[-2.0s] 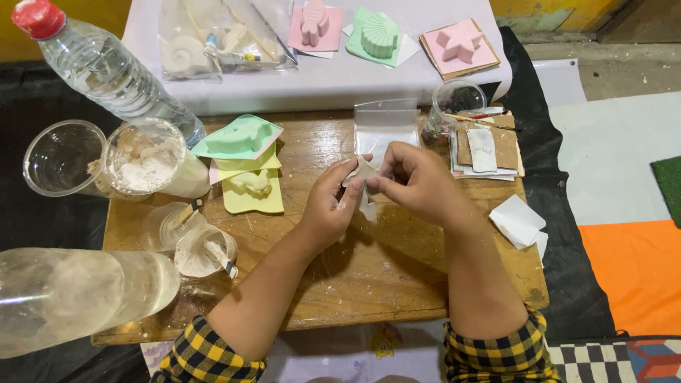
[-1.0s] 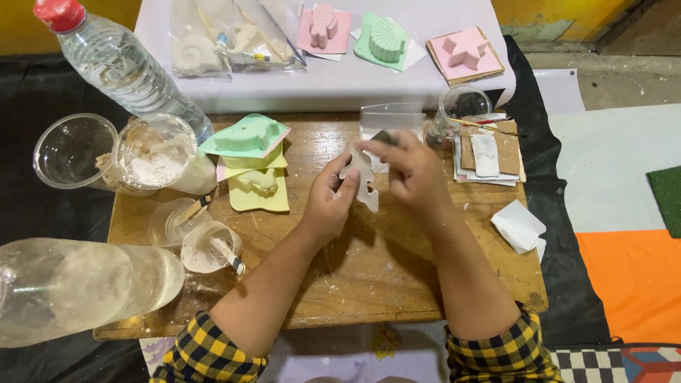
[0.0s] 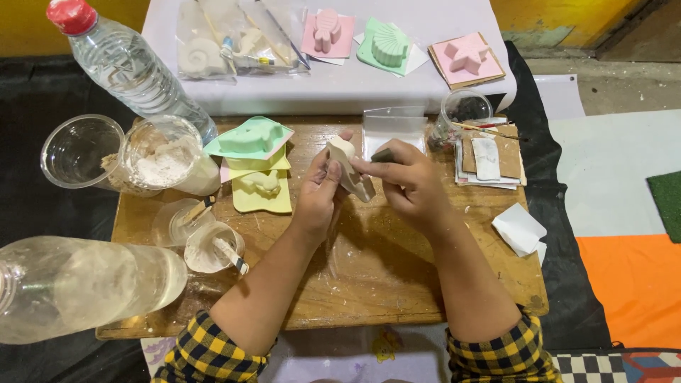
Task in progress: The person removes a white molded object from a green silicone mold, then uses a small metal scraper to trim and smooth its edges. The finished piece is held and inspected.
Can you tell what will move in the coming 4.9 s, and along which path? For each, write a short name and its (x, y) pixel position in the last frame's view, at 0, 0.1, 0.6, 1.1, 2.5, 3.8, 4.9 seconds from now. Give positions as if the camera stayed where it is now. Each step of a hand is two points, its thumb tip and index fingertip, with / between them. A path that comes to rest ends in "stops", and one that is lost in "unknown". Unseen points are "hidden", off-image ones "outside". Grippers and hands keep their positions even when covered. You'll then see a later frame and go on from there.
white plaster dolphin figure: (350, 169) (354, 170) (359, 170) (340, 153) (374, 189) (373, 174) (352, 151)
small flat metal scraper: (383, 155) (392, 153) (397, 163) (385, 158) (398, 143) (403, 134) (371, 172)
left hand: (336, 162)/(346, 134) (338, 165)/(347, 136) (345, 170)/(345, 137) (337, 165)/(331, 134) (364, 186)/(370, 154) (368, 186)/(371, 170) (351, 170)/(341, 148)
right hand: (390, 168)/(355, 163) (395, 166)/(363, 165) (391, 171)/(366, 170) (382, 174)/(356, 164) (374, 180)/(380, 176) (387, 153)/(382, 158) (370, 161)/(380, 164)

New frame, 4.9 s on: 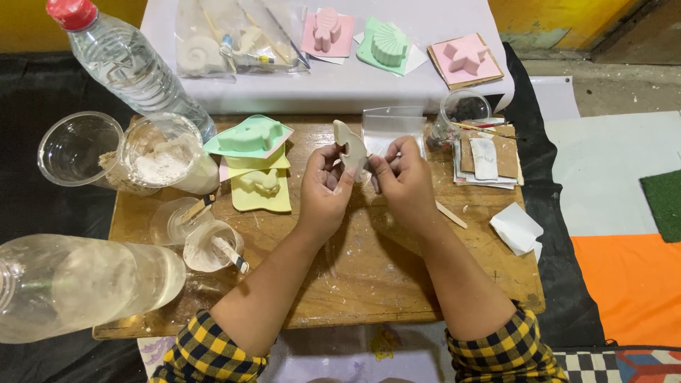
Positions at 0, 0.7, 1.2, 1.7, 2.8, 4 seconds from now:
right hand: (371, 160)/(380, 163) (367, 166)/(382, 167) (370, 162)/(383, 165) (364, 165)/(379, 164) (365, 170)/(375, 170) (380, 153)/(393, 155)

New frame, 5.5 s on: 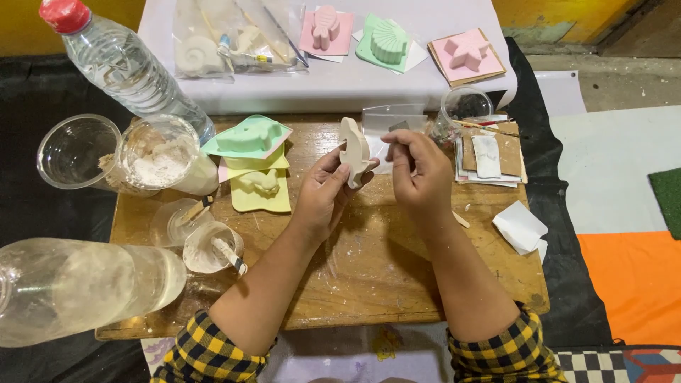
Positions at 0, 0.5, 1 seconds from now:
right hand: (393, 145)/(383, 141) (384, 153)/(384, 162) (398, 154)/(389, 162)

